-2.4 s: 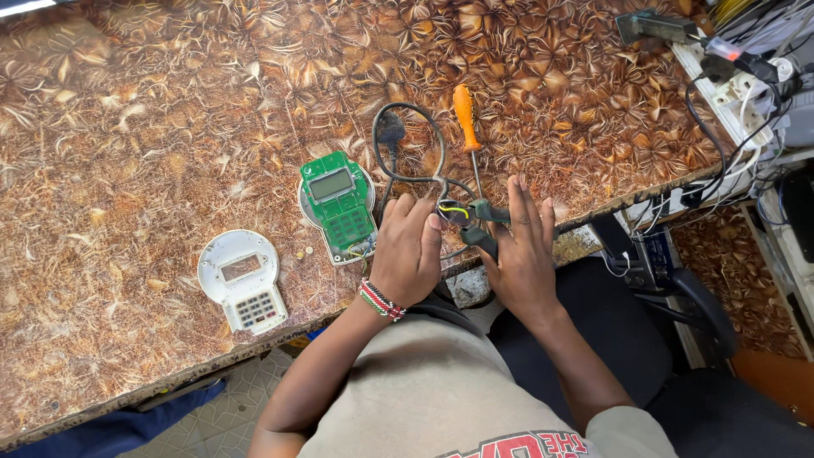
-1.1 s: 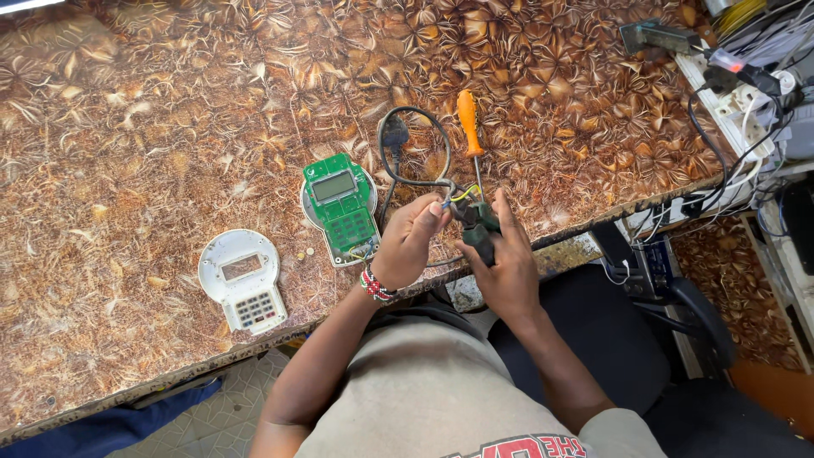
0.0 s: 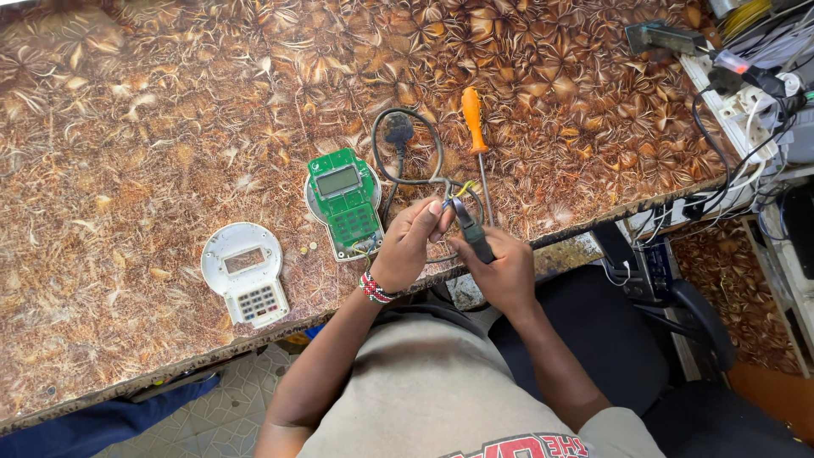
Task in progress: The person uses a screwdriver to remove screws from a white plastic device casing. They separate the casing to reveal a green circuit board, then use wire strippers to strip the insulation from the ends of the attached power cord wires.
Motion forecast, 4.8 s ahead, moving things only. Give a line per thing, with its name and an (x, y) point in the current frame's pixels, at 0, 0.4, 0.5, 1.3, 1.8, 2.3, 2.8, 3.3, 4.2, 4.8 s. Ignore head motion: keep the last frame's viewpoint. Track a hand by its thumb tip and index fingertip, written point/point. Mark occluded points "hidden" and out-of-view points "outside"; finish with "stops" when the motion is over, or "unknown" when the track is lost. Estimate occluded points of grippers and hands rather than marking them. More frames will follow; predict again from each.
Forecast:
green-handled cutting pliers: (472, 230) (480, 226) (480, 224) (479, 215) (480, 210) (481, 211) (493, 212) (507, 200) (495, 198) (455, 133)
grey power cord with black plug: (429, 182) (431, 183) (431, 182) (431, 183) (430, 184) (430, 184) (426, 184) (443, 221) (449, 227) (444, 221)
left hand: (440, 208)/(450, 240) (437, 208)/(447, 240) (436, 207)/(447, 240) (435, 203)/(444, 235) (436, 203)/(447, 231) (435, 202)/(449, 231) (435, 207)/(456, 193) (462, 216)/(471, 195) (462, 162)/(475, 187) (447, 100)/(438, 125)
right hand: (456, 247)/(469, 254) (473, 244)/(483, 243) (474, 243)/(483, 242) (469, 236)/(482, 240) (482, 229)/(492, 228) (469, 230)/(493, 248) (454, 240)/(455, 229) (478, 221)/(475, 215) (475, 212)/(478, 206) (438, 175)/(438, 200)

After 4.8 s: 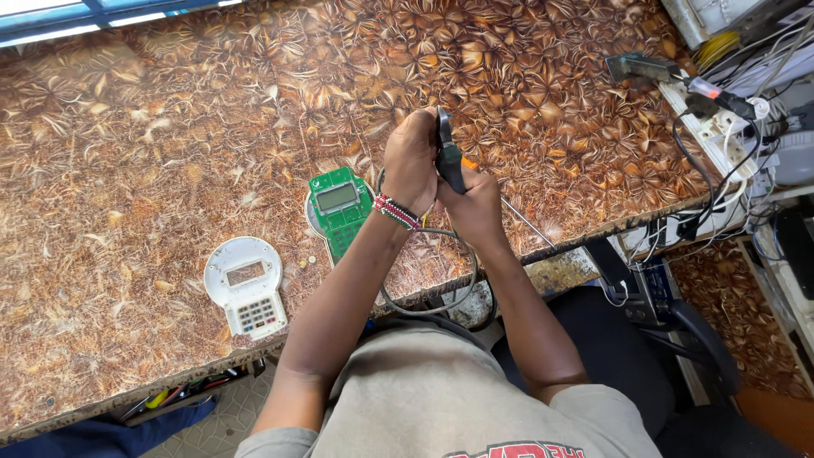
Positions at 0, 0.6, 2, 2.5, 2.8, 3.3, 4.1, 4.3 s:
green-handled cutting pliers: (448, 151) (456, 163) (456, 146) (456, 145) (449, 139) (469, 139) (509, 155) (522, 152)
left hand: (438, 121)/(430, 143) (432, 122)/(427, 145) (411, 111)/(415, 122) (428, 111)/(427, 119) (431, 94)/(431, 106) (410, 83)/(408, 110) (460, 162)/(488, 128) (459, 163)/(476, 147)
right hand: (432, 191)/(433, 214) (437, 184)/(444, 193) (438, 169)/(448, 165) (443, 168)/(454, 173) (429, 167)/(433, 193) (439, 154)/(449, 176) (463, 175)/(468, 161) (474, 169)/(472, 161)

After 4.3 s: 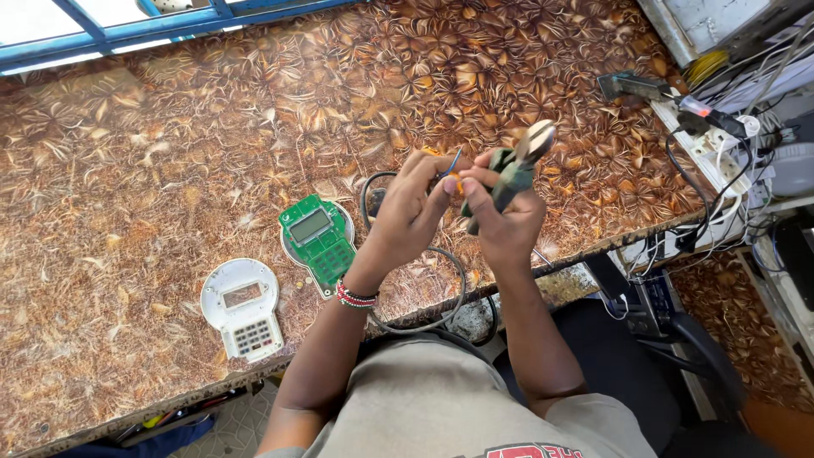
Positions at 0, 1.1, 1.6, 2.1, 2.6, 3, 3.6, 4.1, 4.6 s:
green-handled cutting pliers: (513, 173) (463, 204) (466, 206) (464, 200) (447, 178) (453, 174) (472, 172) (463, 179) (455, 161)
grey power cord with black plug: (438, 249) (423, 251) (424, 250) (418, 251) (419, 257) stops
left hand: (450, 187)/(466, 170) (420, 177)/(437, 189) (427, 177)/(437, 194) (434, 171)/(432, 198) (439, 140)/(427, 160) (446, 129)/(439, 149) (410, 126)/(414, 136) (439, 148)/(432, 154) (441, 119)/(435, 128)
right hand: (465, 190)/(463, 182) (443, 221)/(458, 233) (448, 220)/(464, 233) (454, 209)/(466, 218) (432, 205)/(432, 228) (432, 199)/(438, 224) (441, 193)/(444, 207) (444, 196)/(457, 200) (436, 189)/(444, 217)

